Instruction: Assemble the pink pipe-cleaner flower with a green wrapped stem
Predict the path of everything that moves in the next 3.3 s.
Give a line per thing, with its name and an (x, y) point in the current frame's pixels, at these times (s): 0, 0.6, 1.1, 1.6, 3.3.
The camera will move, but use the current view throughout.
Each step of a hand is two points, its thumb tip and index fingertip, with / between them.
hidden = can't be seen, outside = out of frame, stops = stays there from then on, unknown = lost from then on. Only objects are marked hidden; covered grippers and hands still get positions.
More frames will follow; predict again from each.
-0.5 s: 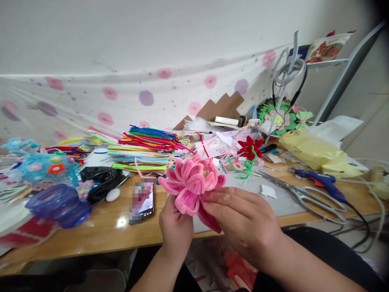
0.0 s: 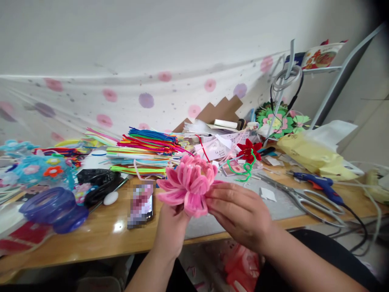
pink pipe-cleaner flower: (191, 185) (197, 187) (189, 193) stops
left hand: (198, 201)/(195, 190) (197, 201)/(198, 207) (195, 206)/(197, 199) (196, 205)/(193, 197) (194, 203)/(189, 200)
right hand: (212, 215)/(205, 205) (218, 199)/(211, 193) (216, 216)/(208, 211) (213, 204)/(208, 189) (225, 215)/(209, 205)

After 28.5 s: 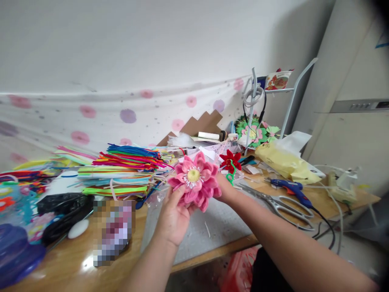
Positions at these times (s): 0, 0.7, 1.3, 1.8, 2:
pink pipe-cleaner flower: (194, 180) (193, 172) (209, 137) (213, 131) (202, 126)
left hand: (185, 186)/(182, 176) (168, 169)/(176, 162) (168, 179)/(172, 178) (174, 181)/(176, 181) (173, 181)/(176, 181)
right hand: (199, 180)/(199, 177) (204, 164)/(204, 157) (215, 132)/(213, 133) (217, 128)/(218, 128) (210, 120)/(207, 122)

